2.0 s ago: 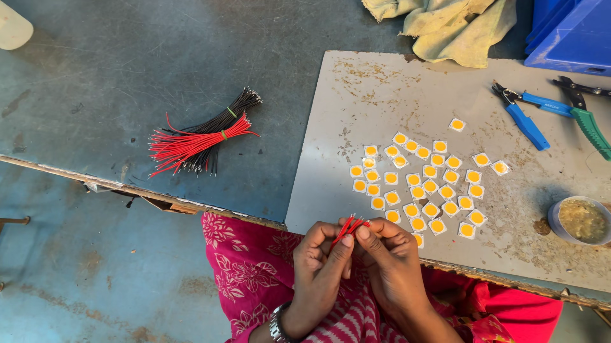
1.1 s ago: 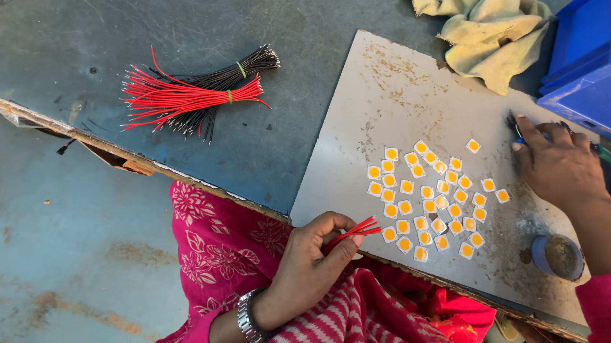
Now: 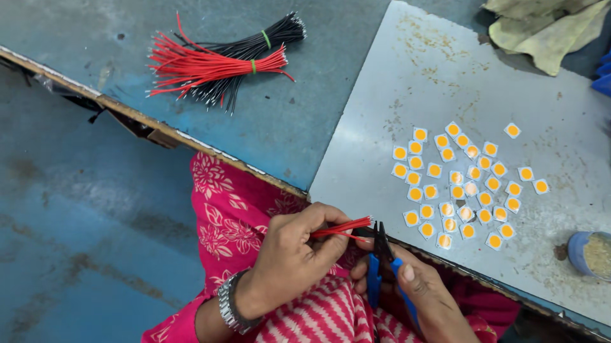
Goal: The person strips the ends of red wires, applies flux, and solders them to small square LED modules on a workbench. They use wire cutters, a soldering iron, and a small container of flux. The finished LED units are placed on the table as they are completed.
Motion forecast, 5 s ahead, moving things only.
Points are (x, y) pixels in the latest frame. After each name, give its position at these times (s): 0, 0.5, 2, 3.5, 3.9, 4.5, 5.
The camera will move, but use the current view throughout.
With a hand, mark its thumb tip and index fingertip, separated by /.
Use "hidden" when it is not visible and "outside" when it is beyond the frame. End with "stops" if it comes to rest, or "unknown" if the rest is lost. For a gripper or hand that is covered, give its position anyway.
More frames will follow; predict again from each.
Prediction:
small bunch of red wires: (342, 228) (351, 219) (349, 195) (377, 212) (378, 214) (382, 219) (377, 215)
blue-handled wire cutters: (385, 267) (388, 261) (382, 238) (400, 255) stops
left hand: (343, 233)/(344, 221) (352, 225)/(353, 214) (360, 197)/(355, 189) (389, 204)/(376, 201) (390, 210)/(375, 204) (395, 218)/(377, 207) (390, 215)/(370, 200)
right hand: (410, 264)/(369, 246) (410, 249)/(370, 238) (411, 223)/(371, 221) (435, 249)/(392, 238) (434, 249)/(394, 238) (432, 253)/(395, 242) (427, 249)/(391, 239)

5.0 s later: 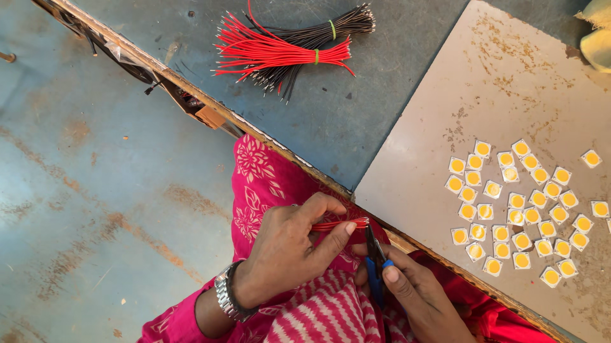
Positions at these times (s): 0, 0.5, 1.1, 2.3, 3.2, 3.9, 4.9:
small bunch of red wires: (340, 225) (337, 224) (333, 221) (305, 189) (318, 223) (319, 242) (316, 247)
blue-handled wire cutters: (380, 265) (377, 264) (375, 263) (362, 227) (362, 257) (360, 262) (358, 266)
left hand: (351, 227)/(338, 210) (348, 227)/(335, 210) (342, 224)/(330, 208) (295, 194)/(301, 192) (324, 226)/(328, 216) (322, 244)/(329, 237) (320, 248)/(324, 241)
right hand: (389, 266)/(364, 251) (387, 264)/(361, 251) (380, 267)/(356, 253) (374, 221)/(349, 217) (370, 254)/(348, 242) (366, 260)/(346, 246) (364, 264)/(344, 251)

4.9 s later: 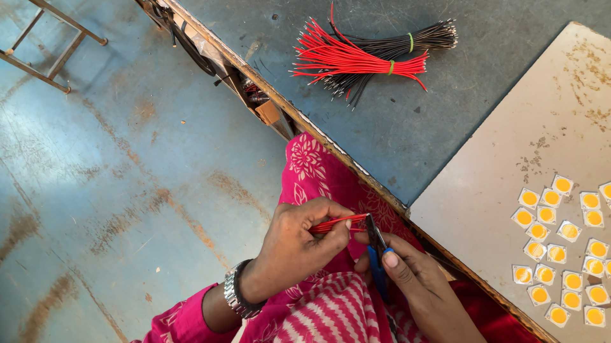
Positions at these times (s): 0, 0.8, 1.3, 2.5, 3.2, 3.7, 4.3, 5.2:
small bunch of red wires: (339, 224) (338, 225) (338, 226) (342, 210) (351, 187) (484, 239) outside outside
blue-handled wire cutters: (380, 254) (378, 256) (378, 256) (385, 254) (523, 95) (566, 87) stops
left hand: (343, 226)/(348, 219) (340, 226)/(345, 221) (341, 227)/(345, 222) (341, 211)/(340, 217) (332, 190)/(350, 207) (467, 245)/(480, 255) outside outside
right hand: (387, 252)/(367, 239) (387, 252)/(361, 244) (385, 256)/(363, 246) (406, 248)/(373, 244) (504, 98)/(524, 66) (548, 290)/(551, 260) outside outside

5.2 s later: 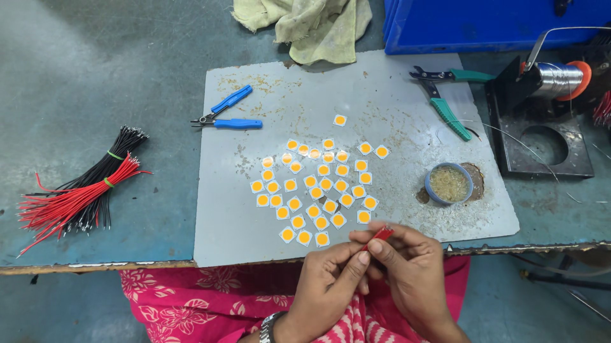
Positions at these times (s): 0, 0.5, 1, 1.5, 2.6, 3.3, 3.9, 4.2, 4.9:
small bunch of red wires: (378, 238) (378, 247) (377, 251) (370, 263) (372, 256) (363, 283) (349, 269) (352, 280) (350, 286)
small round blue flux container: (448, 184) (448, 184) (448, 184) (448, 184) (448, 184) (448, 184) (413, 235) (403, 248) (400, 258)
left hand: (366, 257)/(378, 264) (369, 265)/(383, 265) (368, 270)/(382, 265) (369, 276)/(378, 272) (363, 269)/(375, 267) (353, 292)/(358, 291) (338, 274)/(341, 284) (342, 284)/(336, 300) (337, 293)/(331, 304)
right hand: (376, 243)/(372, 221) (378, 253)/(383, 222) (379, 252)/(381, 227) (380, 257)/(380, 239) (373, 257)/(363, 248) (462, 218)/(502, 185) (390, 253)/(431, 209) (384, 274)/(455, 243) (377, 283)/(448, 264)

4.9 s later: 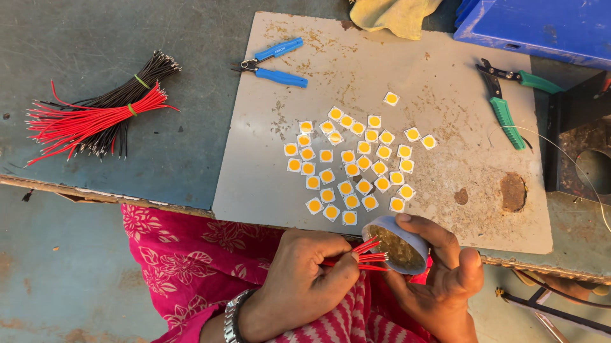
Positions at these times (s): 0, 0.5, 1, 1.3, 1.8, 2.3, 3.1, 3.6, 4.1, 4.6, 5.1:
small bunch of red wires: (363, 255) (364, 264) (368, 262) (371, 261) (369, 262) (369, 264) (371, 269) (355, 266) (364, 265) (368, 266) (372, 264)
small round blue flux container: (396, 246) (390, 253) (390, 252) (387, 248) (379, 250) (384, 248) (382, 259) (398, 244) (406, 248) (401, 252) (401, 260)
left hand: (351, 259)/(341, 268) (355, 267)/(340, 279) (356, 267)/(341, 278) (361, 269)/(346, 277) (361, 270)/(342, 280) (360, 272)/(344, 279) (364, 278)/(348, 283) (340, 267)/(326, 280) (355, 265)/(344, 277) (360, 268)/(343, 280) (365, 263)/(345, 274)
right hand: (381, 261)/(470, 251) (377, 264)/(474, 257) (377, 260)/(467, 258) (374, 260)/(467, 251) (370, 264)/(467, 245) (376, 265)/(470, 234) (370, 271)/(463, 243) (384, 261)/(485, 229) (384, 264)/(485, 228) (376, 269)/(479, 234) (378, 273)/(481, 245)

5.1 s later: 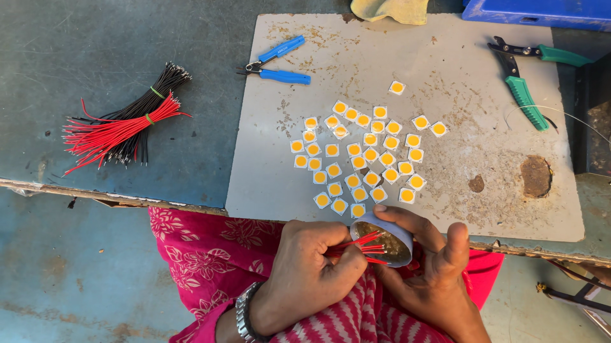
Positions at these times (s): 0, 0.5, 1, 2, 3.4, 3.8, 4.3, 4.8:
small bunch of red wires: (361, 248) (360, 248) (359, 248) (360, 248) (357, 243) (361, 243) (360, 244) (352, 238)

